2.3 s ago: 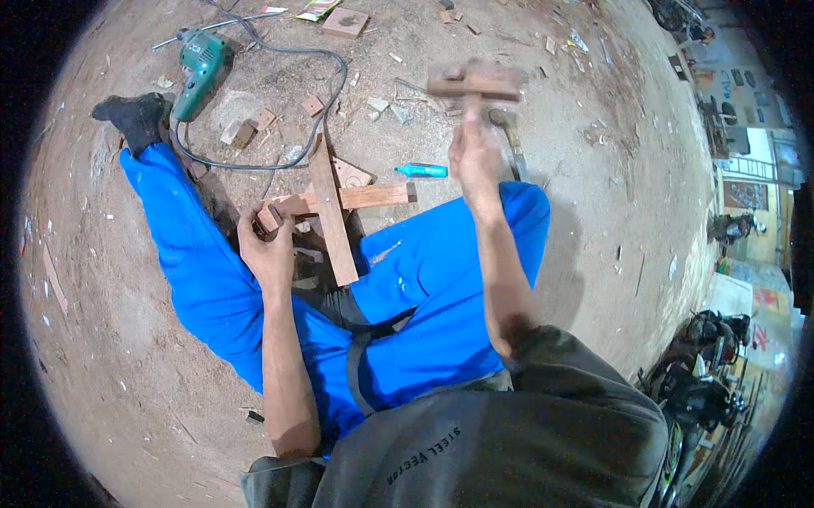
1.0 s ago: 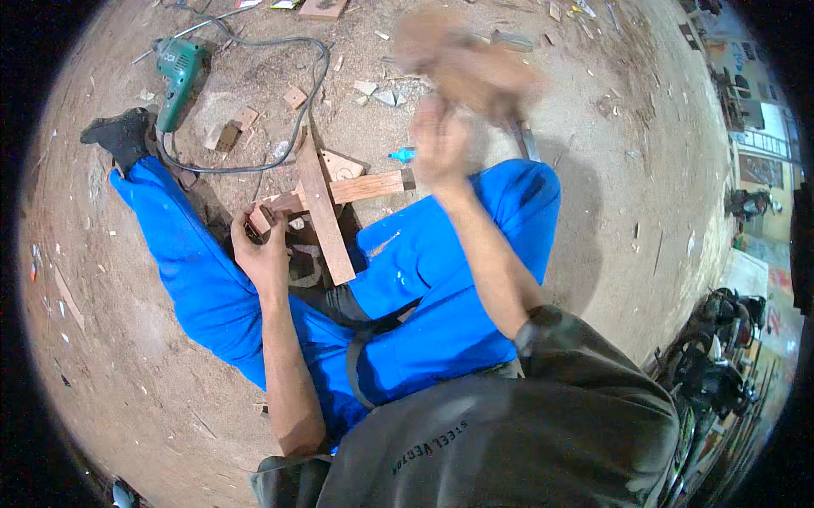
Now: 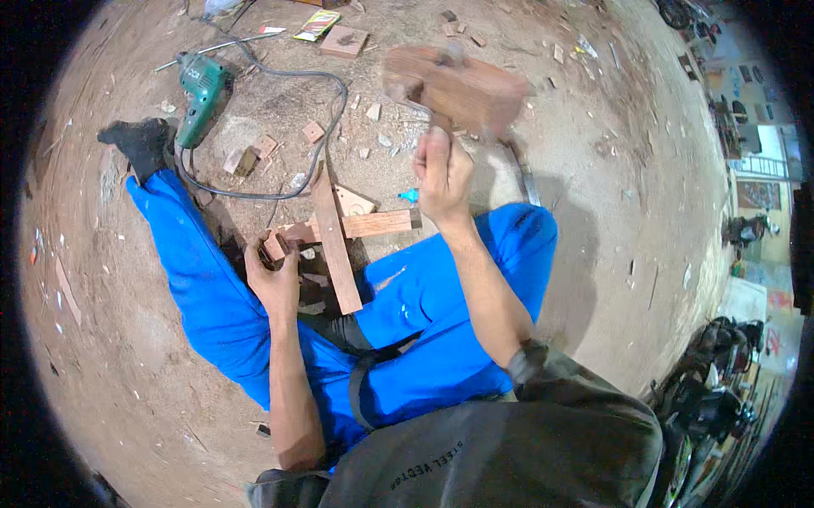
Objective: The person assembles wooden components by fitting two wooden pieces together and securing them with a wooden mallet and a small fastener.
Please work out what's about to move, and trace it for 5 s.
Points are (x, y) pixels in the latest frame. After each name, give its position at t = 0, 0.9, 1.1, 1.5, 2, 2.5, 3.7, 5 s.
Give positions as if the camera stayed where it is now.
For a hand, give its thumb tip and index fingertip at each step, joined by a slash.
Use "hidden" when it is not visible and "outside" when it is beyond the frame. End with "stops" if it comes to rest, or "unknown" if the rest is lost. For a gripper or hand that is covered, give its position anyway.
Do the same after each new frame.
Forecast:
wooden mallet: (454, 91) (421, 99) (434, 108) (447, 104) (512, 126) (512, 113) stops
slotted wooden block with tab: (275, 248) (282, 243) (282, 244) (269, 248) (259, 262) (265, 272) stops
small flat wooden square: (313, 131) (313, 131) (313, 131) (313, 131) (313, 131) (302, 130) (325, 212) (333, 208)
left hand: (291, 243)/(269, 233) (295, 244)/(271, 233) (293, 242)/(270, 233) (281, 242)/(266, 237) (268, 238)/(245, 217) (303, 135)/(301, 111) (322, 217)/(314, 203) (329, 219)/(325, 205)
right hand: (432, 134)/(416, 161) (408, 141)/(414, 169) (401, 148)/(406, 163) (443, 133)/(439, 166) (517, 143)/(541, 135) (457, 179)/(459, 176) (387, 198)/(386, 181) (343, 214)/(344, 204)

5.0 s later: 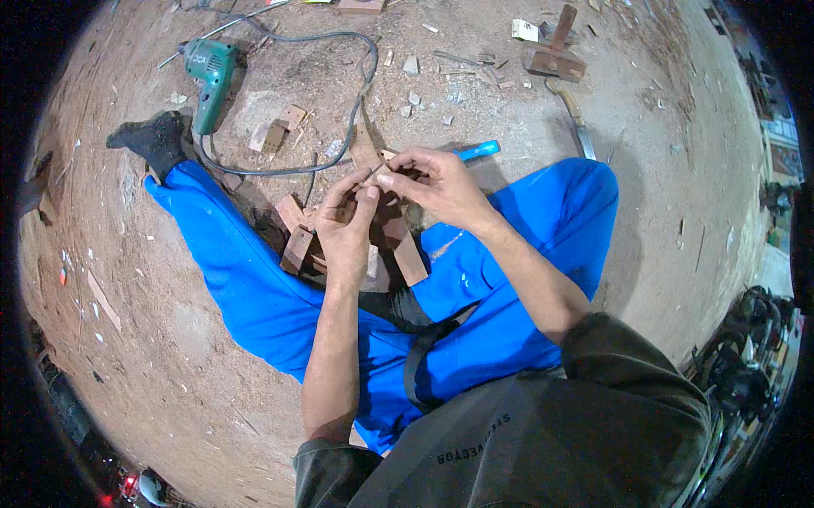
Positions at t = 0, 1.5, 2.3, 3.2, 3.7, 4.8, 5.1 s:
wooden mallet: (556, 62) (556, 62) (552, 63) (593, 114) (495, 107) (492, 102) (485, 104)
slotted wooden block: (268, 137) (268, 137) (268, 142) (439, 130) (442, 134) (443, 123) (446, 123)
left hand: (372, 189)/(366, 173) (228, 144)/(228, 135) (245, 142)/(246, 138) (431, 137)/(424, 116) (438, 131)/(430, 111) (439, 119)/(433, 109) (439, 125)/(431, 119)
right hand: (388, 182)/(387, 171) (477, 111)/(477, 99) (555, 58)/(558, 38) (594, 163)/(600, 155) (518, 159)/(520, 141) (515, 151)/(522, 131) (506, 152)/(513, 135)

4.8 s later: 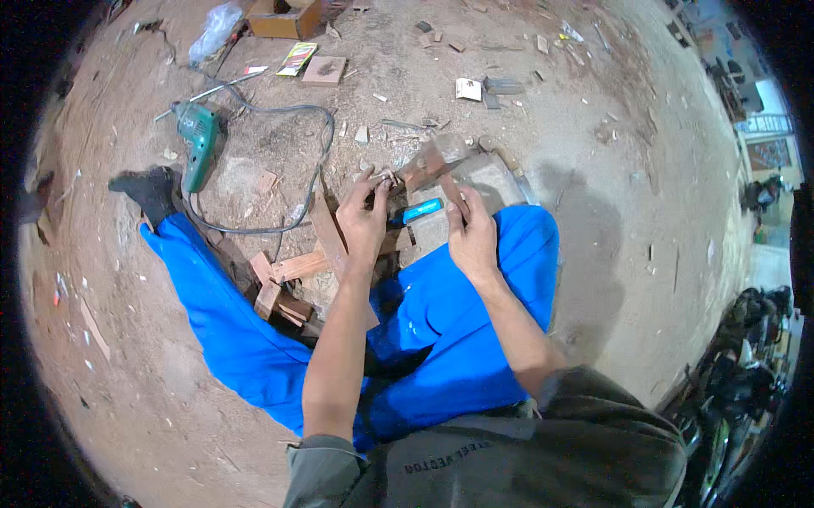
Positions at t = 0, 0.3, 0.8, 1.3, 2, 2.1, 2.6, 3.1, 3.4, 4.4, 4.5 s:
wooden mallet: (430, 164) (424, 166) (429, 163) (428, 169) (407, 172) (405, 168) (425, 160) (436, 182) (475, 174) (434, 181) (424, 192)
left hand: (385, 183)/(380, 174) (383, 189)/(377, 184) (388, 197)/(373, 180) (386, 191)/(371, 182) (392, 195)/(380, 186) (393, 196)/(382, 186) (402, 188)/(390, 174) (401, 190)/(383, 171) (406, 190)/(387, 178) (402, 189)/(388, 172) (399, 193)/(384, 176)
right hand: (453, 206)/(460, 187) (446, 208)/(453, 191) (446, 210)/(451, 193) (444, 213)/(449, 193) (444, 219)/(445, 195) (444, 216)/(443, 194) (454, 211)/(454, 185) (439, 226)/(439, 208) (457, 220)/(454, 201) (439, 217)/(434, 234) (426, 223)/(421, 239)

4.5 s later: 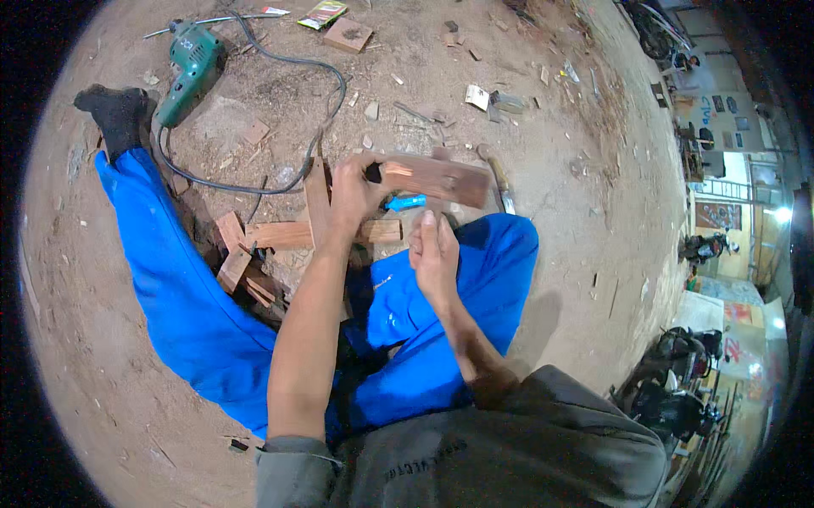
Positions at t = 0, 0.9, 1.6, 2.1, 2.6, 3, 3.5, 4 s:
wooden mallet: (436, 182) (429, 172) (430, 176) (482, 201) (478, 211) (455, 186) (484, 187) (479, 186)
slotted wooden block: (385, 175) (386, 173) (387, 172) (398, 169) (399, 170) (395, 170) (399, 169) (403, 169)
right hand: (431, 213)/(417, 228) (444, 208)/(444, 211) (440, 215)/(444, 216) (439, 224)/(425, 230) (435, 227)/(422, 234) (427, 216)/(418, 232) (452, 207)/(439, 220) (451, 224)/(445, 229)

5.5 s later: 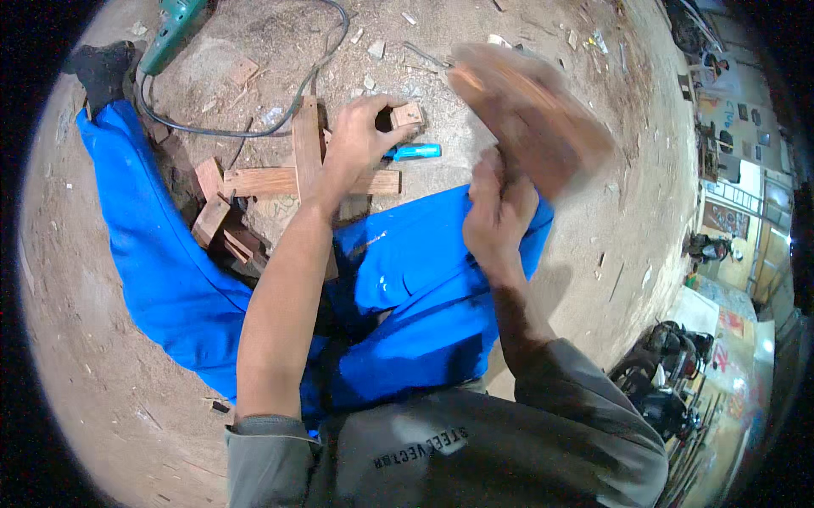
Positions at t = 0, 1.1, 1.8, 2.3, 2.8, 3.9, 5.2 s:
wooden mallet: (530, 122) (418, 150) (423, 64) (416, 70) (420, 66) (448, 60) (510, 93)
slotted wooden block: (406, 118) (366, 125) (371, 118) (366, 118) (361, 117) (368, 118) (381, 114)
left hand: (416, 134)/(401, 110) (365, 108)/(366, 86) (374, 131)/(370, 94) (353, 132)/(367, 93) (349, 132)/(358, 93) (376, 130)/(377, 85) (382, 130)/(371, 97)
right hand: (477, 171)/(470, 177) (449, 181)/(460, 178) (441, 108)/(445, 123) (433, 109)/(440, 119) (432, 103)/(435, 114) (452, 97)/(444, 112) (499, 151)/(487, 152)

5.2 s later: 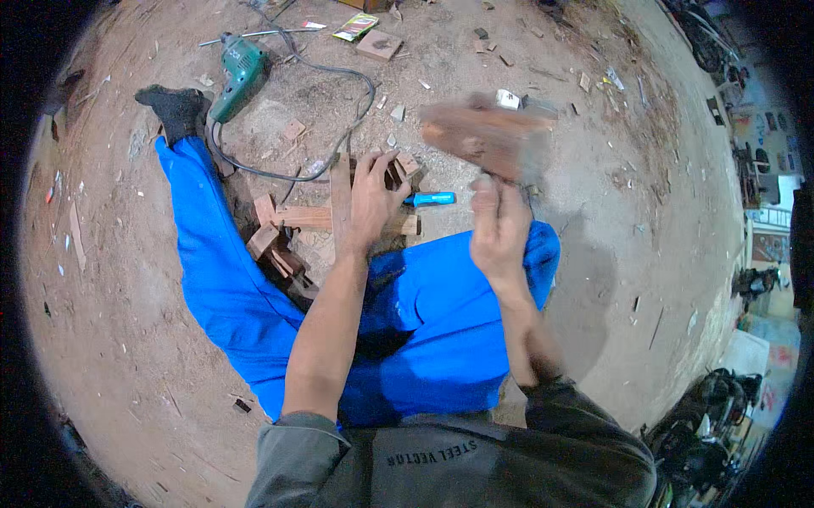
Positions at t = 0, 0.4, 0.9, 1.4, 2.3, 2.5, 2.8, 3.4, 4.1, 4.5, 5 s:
wooden mallet: (487, 137) (457, 156) (452, 154) (460, 156) (474, 156) (462, 164) (454, 165) (468, 165) (445, 156) (486, 163) (462, 160)
left hand: (405, 181)/(394, 153) (411, 180)/(403, 150) (409, 183)/(401, 154) (409, 185)/(399, 153) (403, 187)/(390, 157) (407, 187)/(391, 157) (409, 185)/(395, 156) (408, 183)/(394, 154) (408, 185)/(395, 153) (407, 178)/(393, 145) (386, 159)/(386, 146)
right hand: (480, 187)/(477, 190) (469, 193)/(468, 195) (472, 187)/(470, 199) (468, 191)/(463, 205) (465, 187)/(452, 207) (457, 192)/(445, 213) (468, 189)/(456, 211) (455, 189)/(447, 216) (441, 189)/(432, 212) (474, 189)/(459, 206) (455, 183)/(432, 205)

